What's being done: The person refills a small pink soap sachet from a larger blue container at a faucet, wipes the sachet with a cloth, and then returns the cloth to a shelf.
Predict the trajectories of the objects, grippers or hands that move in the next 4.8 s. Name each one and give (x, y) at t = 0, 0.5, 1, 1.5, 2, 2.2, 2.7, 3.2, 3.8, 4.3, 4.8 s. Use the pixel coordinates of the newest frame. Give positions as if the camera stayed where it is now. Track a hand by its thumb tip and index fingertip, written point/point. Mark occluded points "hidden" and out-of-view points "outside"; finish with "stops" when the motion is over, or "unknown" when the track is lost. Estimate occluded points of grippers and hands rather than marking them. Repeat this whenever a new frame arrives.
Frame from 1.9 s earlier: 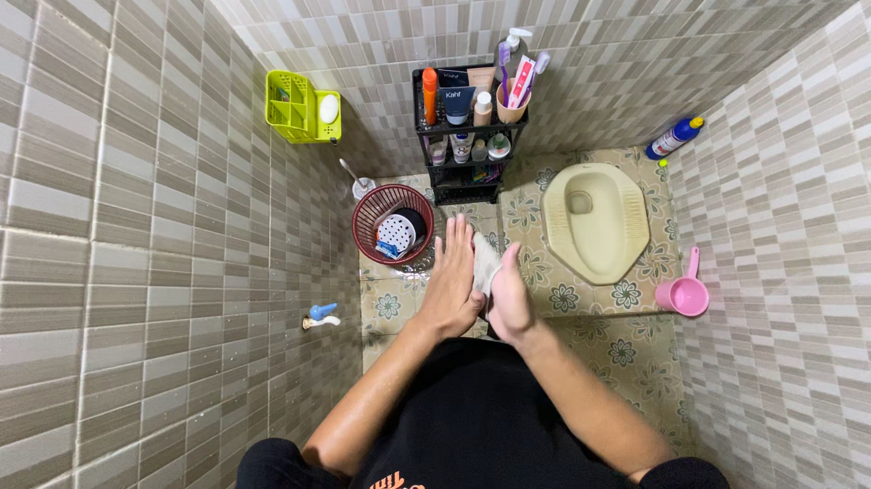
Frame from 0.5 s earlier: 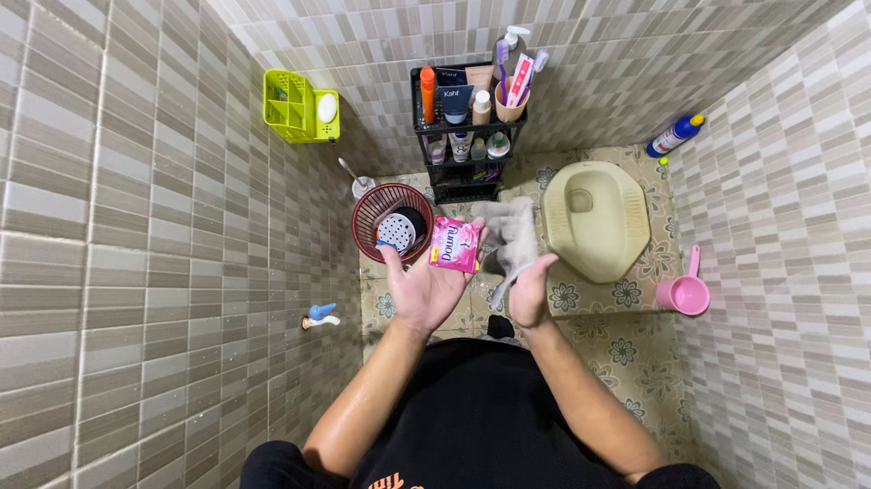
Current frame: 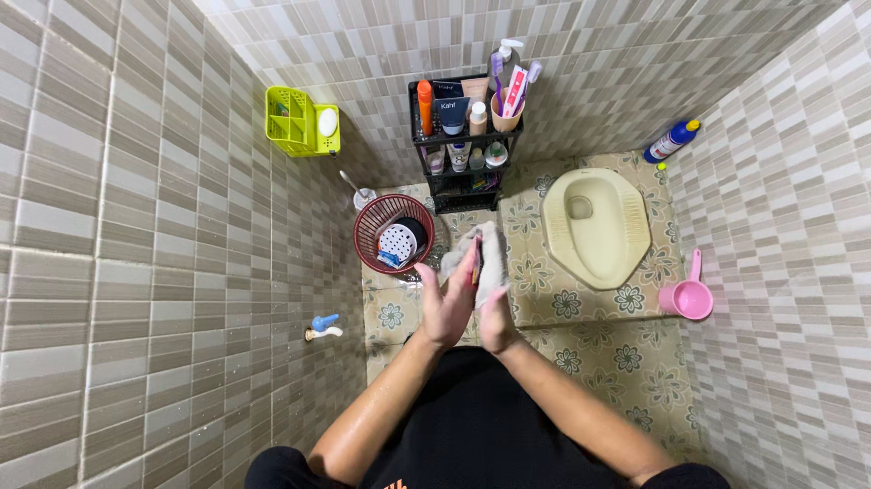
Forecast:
pink Downy sachet: (476, 261) (494, 248) (448, 259) (456, 271) (465, 284) (448, 284) (439, 272) (476, 277) (453, 253) (464, 277) (456, 273)
grey cloth: (487, 255) (513, 265) (497, 266) (477, 249) (519, 259) (485, 254) (494, 275) (497, 286) (510, 259) (474, 253) (489, 290)
left hand: (416, 263)/(486, 239) (461, 288)/(473, 234) (419, 249)/(459, 229) (415, 281)/(479, 258) (397, 263)/(483, 253) (402, 259)/(477, 246) (381, 258)/(452, 235) (456, 295)/(467, 232) (401, 256)/(457, 234) (442, 283)/(475, 257) (437, 264)/(458, 249)
right hand: (509, 289)/(488, 236) (495, 256)/(485, 243) (489, 260)/(479, 252) (464, 337)/(453, 272) (564, 287)/(508, 231) (485, 355)/(476, 256) (547, 302)/(490, 236) (484, 272)/(477, 260) (493, 327)/(484, 280) (473, 290)/(459, 270) (472, 275)/(465, 270)

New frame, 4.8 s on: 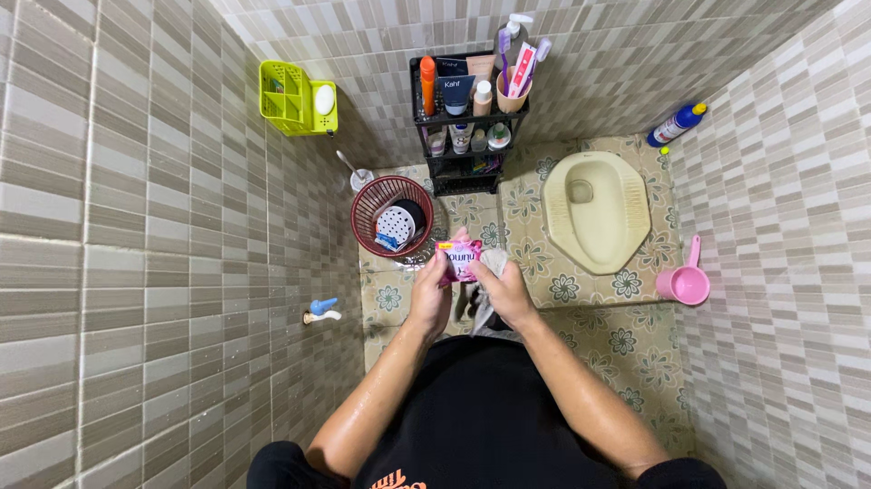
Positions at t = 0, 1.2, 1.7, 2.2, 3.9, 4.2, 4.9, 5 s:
pink Downy sachet: (459, 261) (470, 199) (478, 163) (477, 162) hidden hidden hidden hidden
grey cloth: (491, 278) (501, 260) (491, 265) (490, 264) hidden (495, 250) (523, 195) (509, 174)
left hand: (440, 251)/(460, 237) (469, 209)/(463, 214) (476, 164)/(474, 163) (477, 173)/(476, 166) (486, 218)/(490, 211) (488, 279)/(482, 268) (453, 181)/(467, 163) (442, 162)/(462, 135)
right hand: (475, 263)/(468, 258) (492, 240)/(490, 236) (487, 248)/(486, 244) (486, 251)/(486, 248) (501, 225)/(492, 220) (533, 254)/(518, 245) (610, 187)/(601, 178) (651, 154)/(628, 135)

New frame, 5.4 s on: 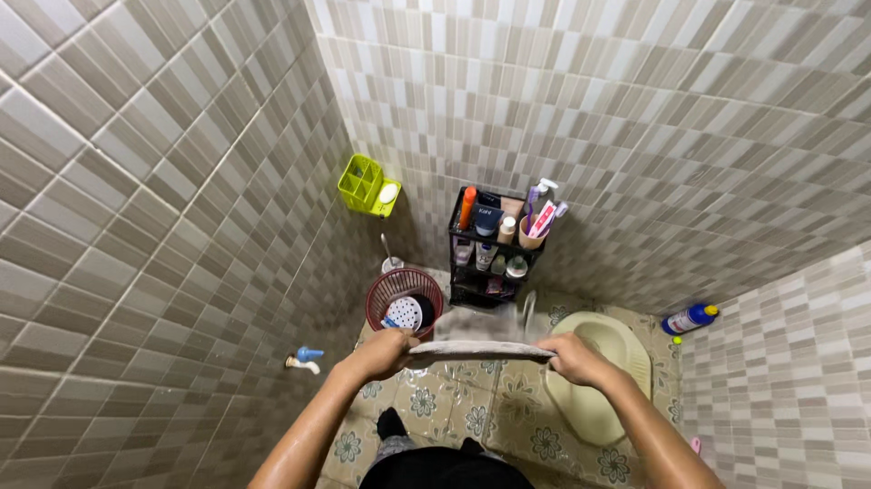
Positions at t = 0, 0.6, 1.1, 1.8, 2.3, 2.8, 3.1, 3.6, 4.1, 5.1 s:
grey cloth: (480, 340) (420, 350) (394, 263) (387, 247) (396, 246) stops
blue Downy sachet strip: (392, 325) (392, 325) (392, 325) (392, 325) (392, 325) (389, 332) (390, 326) (402, 315) (347, 373) (318, 394)
left hand: (415, 358)/(416, 350) (372, 358)/(379, 362) (378, 253)/(369, 250) (369, 250)/(373, 249) (375, 364)/(375, 361) (380, 392)/(379, 386) (376, 394)/(375, 390) (380, 379)/(380, 375) (340, 392)/(356, 375) (308, 403)/(317, 383)
right hand: (555, 358)/(530, 349) (457, 347)/(450, 346) (406, 249)/(404, 247) (399, 239)/(400, 237) (399, 327)/(401, 327) (393, 329)/(397, 330) (398, 323)/(402, 324) (404, 321)/(409, 323) (355, 385)/(351, 380) (323, 394)/(320, 377)

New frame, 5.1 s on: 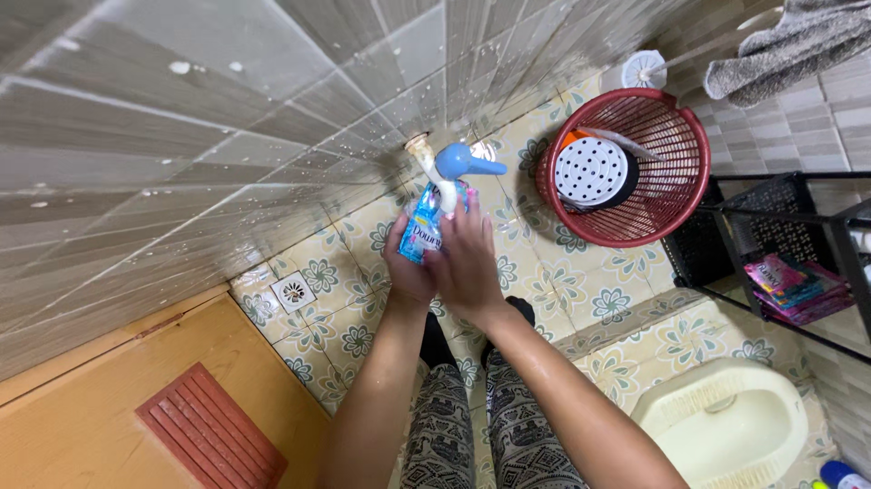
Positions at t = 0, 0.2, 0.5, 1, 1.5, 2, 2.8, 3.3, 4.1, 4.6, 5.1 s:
blue Downy sachet strip: (427, 227) (424, 228) (429, 229) (438, 226) (450, 206) (436, 215) (424, 220) (424, 218) (422, 219) (421, 238) (415, 236)
right hand: (437, 246)/(451, 206) (420, 246)/(437, 203) (416, 259)/(432, 207) (425, 261)/(445, 200) (425, 292)/(429, 226) (429, 283)/(432, 217) (423, 277)/(427, 218) (425, 283)/(424, 219) (411, 295)/(409, 230) (429, 264)/(433, 202) (424, 280)/(424, 215)

